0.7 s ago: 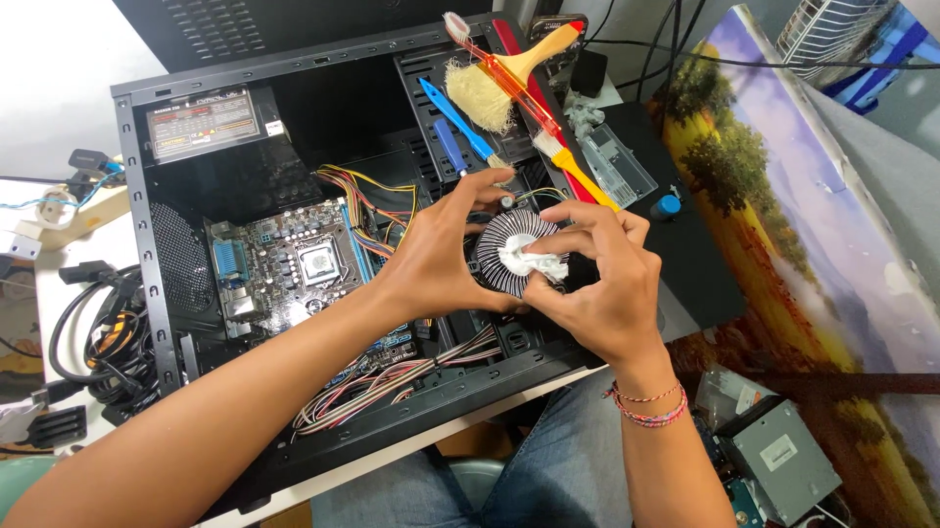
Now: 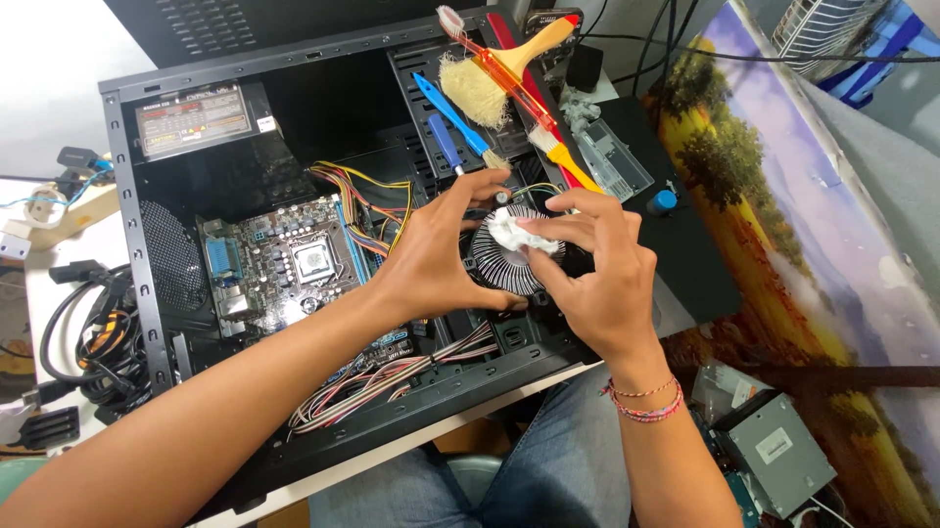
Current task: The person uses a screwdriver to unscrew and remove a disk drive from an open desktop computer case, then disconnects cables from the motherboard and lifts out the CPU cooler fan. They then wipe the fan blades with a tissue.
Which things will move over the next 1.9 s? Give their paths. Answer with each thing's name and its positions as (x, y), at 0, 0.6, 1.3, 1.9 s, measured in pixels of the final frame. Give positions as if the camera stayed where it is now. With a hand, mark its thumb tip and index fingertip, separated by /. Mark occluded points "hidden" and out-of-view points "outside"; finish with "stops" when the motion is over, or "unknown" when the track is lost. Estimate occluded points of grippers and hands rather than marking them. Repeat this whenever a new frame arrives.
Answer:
crumpled white tissue: (517, 233) (504, 267) (502, 262) (497, 239)
right hand: (534, 247)/(561, 205) (515, 273)/(539, 227) (512, 273)/(525, 233) (514, 254)/(515, 221)

